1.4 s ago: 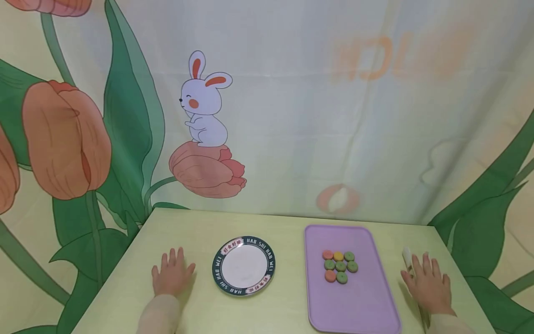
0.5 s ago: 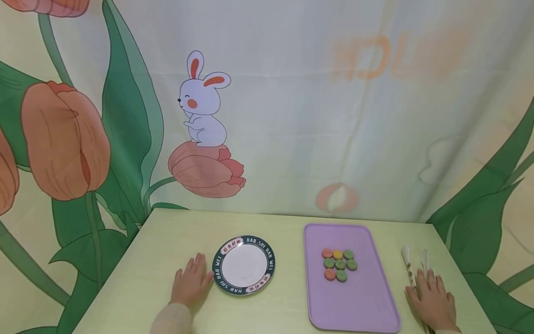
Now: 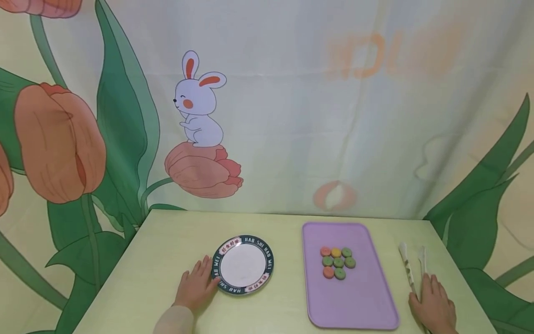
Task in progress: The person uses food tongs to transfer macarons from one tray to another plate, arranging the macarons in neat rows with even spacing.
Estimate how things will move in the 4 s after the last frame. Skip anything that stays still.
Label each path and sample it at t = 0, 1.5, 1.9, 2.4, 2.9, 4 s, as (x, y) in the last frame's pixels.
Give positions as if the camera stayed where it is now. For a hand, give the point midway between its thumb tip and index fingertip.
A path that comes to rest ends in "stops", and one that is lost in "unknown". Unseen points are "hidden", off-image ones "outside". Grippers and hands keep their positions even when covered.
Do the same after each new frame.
white food tongs: (418, 276) (418, 280) (415, 279) (409, 273) (401, 265) (385, 259)
right hand: (396, 271) (400, 282) (400, 280) (396, 274) (392, 268) (378, 264)

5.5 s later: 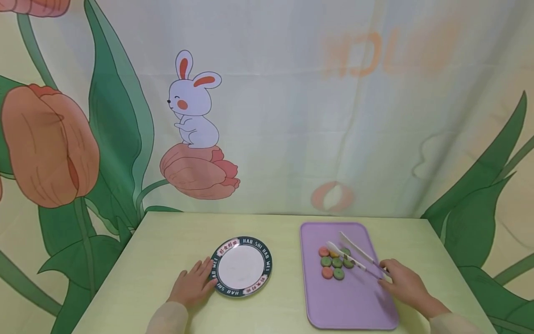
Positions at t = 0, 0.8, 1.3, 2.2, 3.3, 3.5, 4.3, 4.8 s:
white food tongs: (362, 261) (354, 260) (352, 259) (348, 257) (346, 256) (346, 256) (347, 255) (342, 253)
right hand: (360, 262) (355, 261) (352, 257) (349, 256) (347, 256) (347, 257) (349, 255) (343, 251)

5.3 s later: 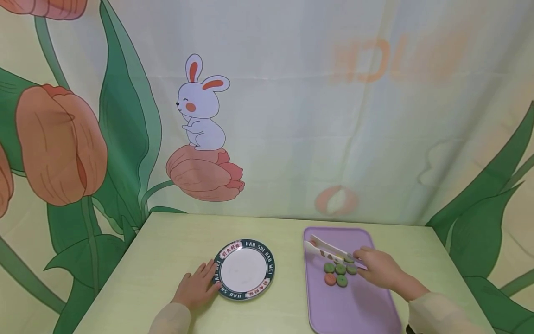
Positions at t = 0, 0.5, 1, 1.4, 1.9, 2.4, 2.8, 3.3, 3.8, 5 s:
white food tongs: (337, 255) (328, 254) (317, 253) (312, 253) (305, 253) (296, 254) (289, 255) (281, 256) (273, 257) (261, 258)
pink macaron: (315, 244) (306, 242) (296, 242) (289, 242) (283, 243) (273, 244) (268, 246) (260, 248) (253, 248) (240, 250)
right hand: (340, 254) (333, 253) (324, 253) (318, 253) (311, 251) (303, 252) (297, 253) (290, 254) (282, 254) (270, 255)

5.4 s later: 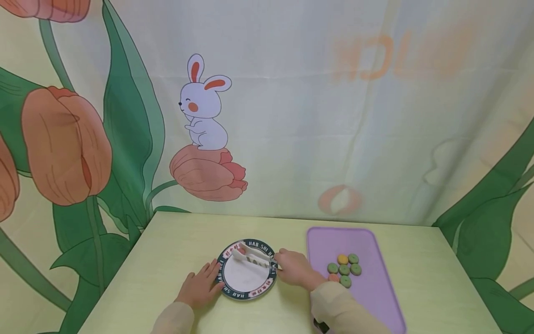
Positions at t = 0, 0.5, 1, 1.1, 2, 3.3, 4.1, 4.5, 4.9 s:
white food tongs: (262, 258) (262, 259) (262, 260) (262, 260) (273, 263) (288, 268) (311, 272) (320, 273) (330, 273)
right hand: (271, 255) (270, 256) (272, 256) (272, 256) (285, 258) (302, 264) (322, 270) (328, 271) (337, 271)

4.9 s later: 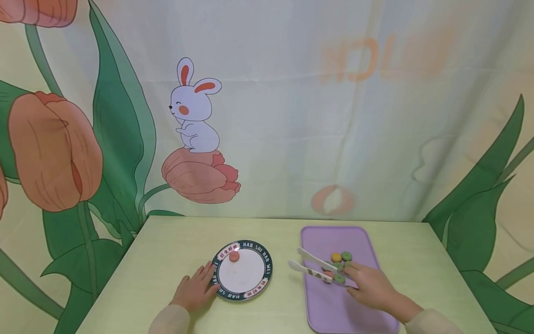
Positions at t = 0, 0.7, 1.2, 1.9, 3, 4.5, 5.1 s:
white food tongs: (324, 271) (336, 273) (344, 274) stops
right hand: (330, 268) (340, 270) (348, 272) (352, 274) stops

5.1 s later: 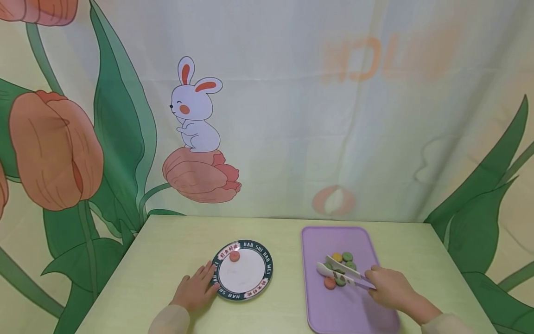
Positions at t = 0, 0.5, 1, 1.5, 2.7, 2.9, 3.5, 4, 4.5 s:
white food tongs: (348, 275) (348, 274) (348, 271) (340, 267) (318, 262) (316, 262) (305, 261) (295, 260) (286, 259)
green macaron: (328, 265) (329, 265) (328, 262) (320, 256) (297, 251) (294, 251) (284, 250) (275, 250) (266, 249)
right hand: (354, 274) (354, 273) (354, 271) (346, 266) (324, 262) (323, 262) (312, 259) (304, 257) (296, 256)

